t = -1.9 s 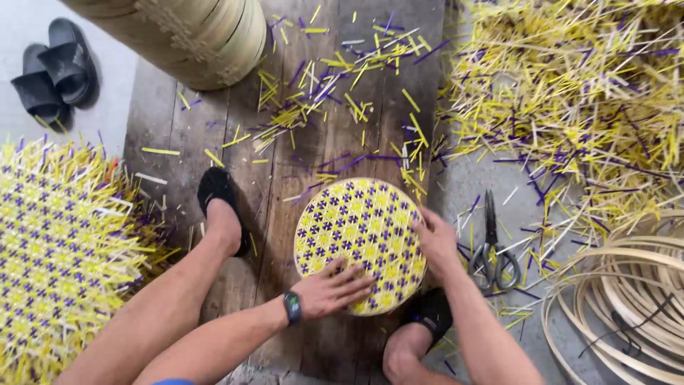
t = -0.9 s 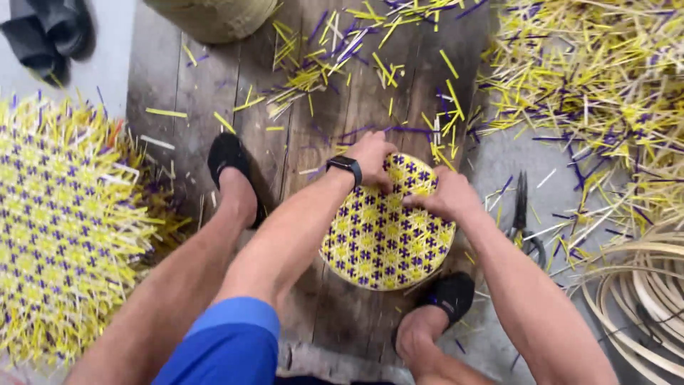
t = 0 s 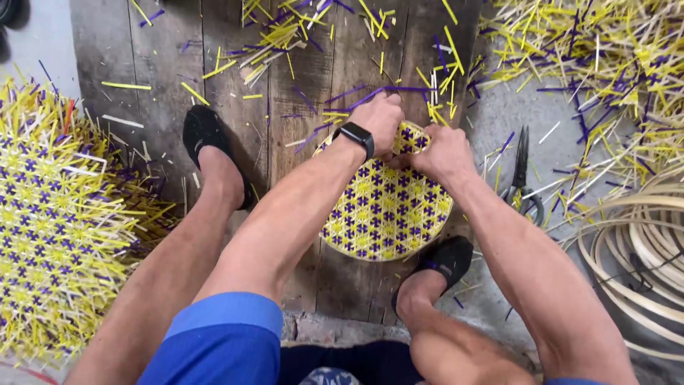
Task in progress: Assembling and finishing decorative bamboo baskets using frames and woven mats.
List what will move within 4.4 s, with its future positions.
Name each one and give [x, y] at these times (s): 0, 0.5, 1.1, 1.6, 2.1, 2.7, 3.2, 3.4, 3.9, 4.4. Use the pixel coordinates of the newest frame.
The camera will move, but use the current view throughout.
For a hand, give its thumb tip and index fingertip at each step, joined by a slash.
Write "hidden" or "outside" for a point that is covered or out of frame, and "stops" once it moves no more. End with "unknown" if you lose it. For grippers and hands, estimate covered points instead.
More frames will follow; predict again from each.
round yellow and purple woven tray: [385, 192] [382, 222] [384, 213] [383, 213] [414, 191] [386, 197] stops
left hand: [385, 149]/[390, 126] [382, 182]/[385, 135] [401, 166]/[398, 150] [341, 163]/[324, 158] [293, 164]/[312, 133] [336, 238]/[321, 232] [349, 256]/[344, 250] [354, 262]/[350, 255] [339, 252]/[333, 250] [340, 252]/[336, 250]
right hand: [399, 160]/[421, 146] [409, 194]/[428, 174] [420, 174]/[433, 161] [436, 217]/[442, 204] [534, 208]/[515, 187] [440, 243]/[443, 234] [438, 241]/[441, 237] [447, 232]/[448, 231] [449, 236]/[451, 238] [444, 241]/[445, 245]

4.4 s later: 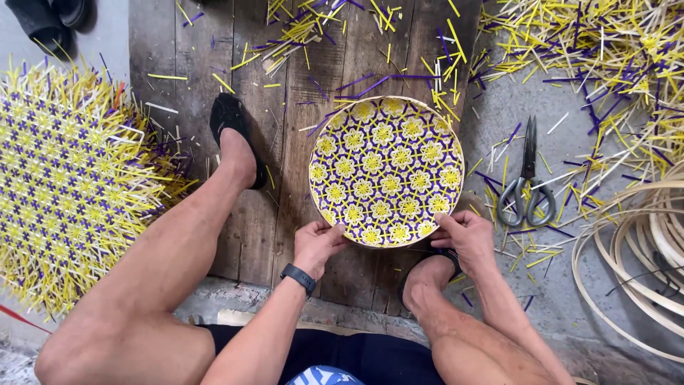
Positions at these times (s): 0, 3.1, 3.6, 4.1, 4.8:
round yellow and purple woven tray: [386, 171] outside hidden hidden hidden
fringed yellow and purple woven mat: [59, 180] [59, 180] [75, 207] [79, 173] [396, 172]
round wooden mold: [369, 192] [369, 192] [345, 210] [303, 240] hidden
left hand: [341, 225]/[337, 225] [120, 191]/[69, 150] [116, 238]/[118, 238] [4, 264]/outside [365, 188]/[345, 141]

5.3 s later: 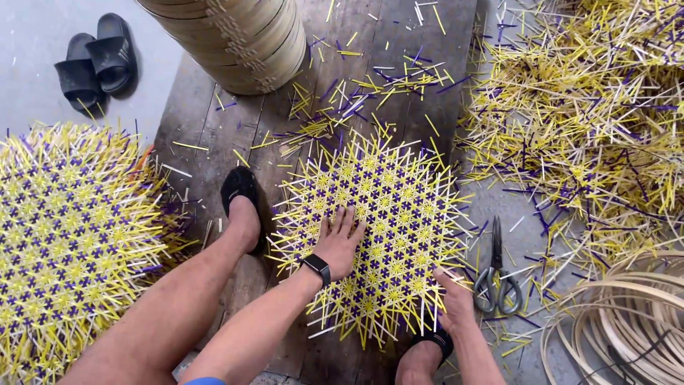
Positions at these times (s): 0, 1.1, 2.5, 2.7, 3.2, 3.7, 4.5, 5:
fringed yellow and purple woven mat: [371, 233] [382, 224] [378, 230] stops
thin bamboo hoop: hidden [653, 373] [528, 252] [475, 276] [483, 233] [499, 189] [445, 321] [439, 202]
left hand: [348, 254]/[363, 220] [356, 283]/[369, 217] [429, 187]/[444, 198] [421, 183]/[433, 207] [393, 193]/[409, 212] [403, 230]/[421, 224] [419, 195]/[403, 247] [333, 162]/[359, 179]
right hand: [435, 272]/[434, 266] outside [641, 299]/[628, 281] [593, 278]/[559, 275] [598, 265]/[570, 275] [584, 258]/[552, 253] [417, 243]/[438, 247] [569, 173]/[536, 176]

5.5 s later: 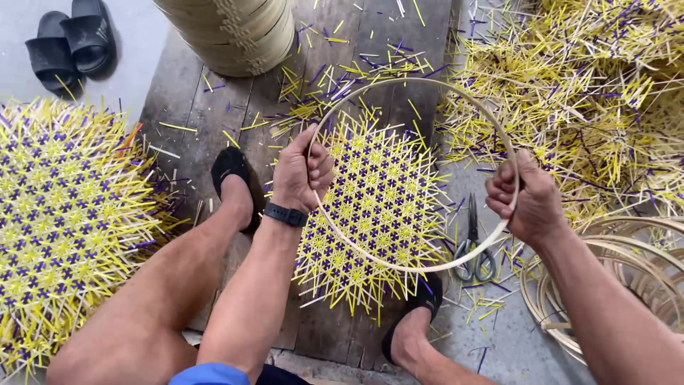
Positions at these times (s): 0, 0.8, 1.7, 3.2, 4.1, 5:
fringed yellow and purple woven mat: [366, 205] [366, 205] [366, 205] [366, 205] [368, 188] [357, 212]
thin bamboo hoop: [413, 174] [383, 175] [359, 206] [359, 208] [368, 207] [354, 222]
left hand: [309, 127]/[313, 154] [297, 147]/[308, 159] [299, 198]/[300, 190] [304, 197]/[299, 191] [367, 145]/[364, 146] [364, 152]/[351, 162]
right hand: [527, 149]/[512, 178] [466, 173]/[458, 174] [414, 210]/[418, 204] [413, 215]/[418, 214] [332, 252]/[337, 216] [408, 157]/[414, 159]

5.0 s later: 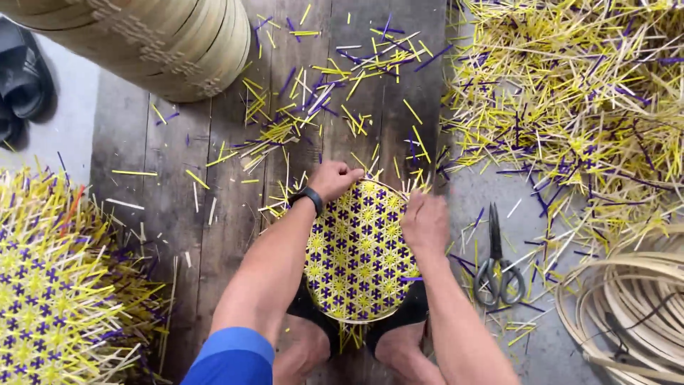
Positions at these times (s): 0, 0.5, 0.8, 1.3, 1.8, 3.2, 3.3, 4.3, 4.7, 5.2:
fringed yellow and purple woven mat: [359, 251] [358, 250] [364, 246] [358, 242] [362, 231] [375, 251] [375, 259] [378, 247] [378, 249] [376, 254]
thin bamboo hoop: [360, 251] [358, 250] [364, 245] [358, 241] [362, 231] hidden hidden hidden hidden hidden
large metal scissors: [497, 262] [497, 262] [497, 262] [497, 262] [497, 262] [479, 267] [494, 267] [459, 294] [455, 279] [451, 248]
left hand: [361, 172]/[348, 182] [314, 183]/[312, 195] [303, 188]/[303, 195] [276, 224]/[274, 221] [270, 214]/[289, 212] [377, 282]/[364, 217] [375, 285]/[370, 220] [397, 267]/[360, 210] [396, 270]/[361, 212] [392, 278]/[367, 215]
right hand: [412, 184]/[421, 182] [403, 192]/[402, 207] [436, 201]/[432, 196] [510, 284]/[517, 275] [434, 239]/[439, 245] [473, 280]/[475, 270] [472, 288]/[476, 279] [449, 305]/[464, 289] [451, 277]/[468, 274] [454, 264]/[468, 248]

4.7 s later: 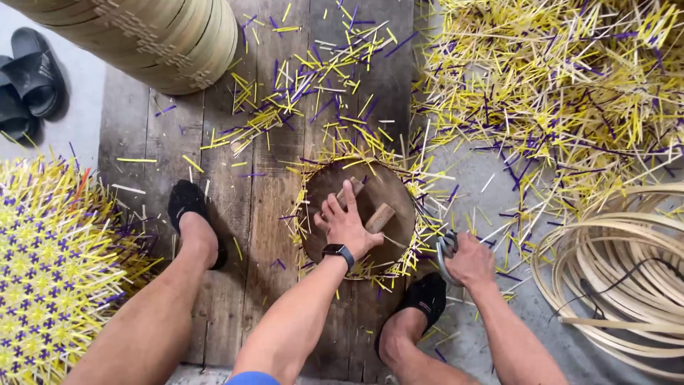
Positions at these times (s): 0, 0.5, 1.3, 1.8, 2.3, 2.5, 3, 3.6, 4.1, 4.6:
fringed yellow and purple woven mat: [361, 218] [360, 223] [354, 230] [349, 235] [348, 230] [345, 236] stops
round wooden mold: [359, 217] [358, 220] [355, 227] [350, 232] [350, 228] [347, 234] [347, 235] [344, 233] stops
large metal scissors: [440, 248] [434, 217] [429, 213] [430, 216] [427, 215] [410, 215] [407, 212] [416, 216] [424, 216] [413, 213]
left hand: [379, 239]/[343, 181] [376, 247]/[349, 184] [360, 261]/[360, 192] [345, 266]/[370, 202] [376, 241]/[331, 184] [379, 215]/[315, 201] [382, 234]/[328, 198] [377, 252]/[341, 198] [366, 264]/[354, 201] [359, 267]/[360, 210]
right hand: [438, 249]/[456, 247] [440, 236]/[454, 219] [442, 227]/[449, 219] [441, 233]/[447, 220] [438, 234]/[445, 222] [415, 227]/[438, 199] [409, 224]/[433, 196] [431, 229]/[431, 217] [435, 224]/[437, 219] [431, 217]/[430, 207]

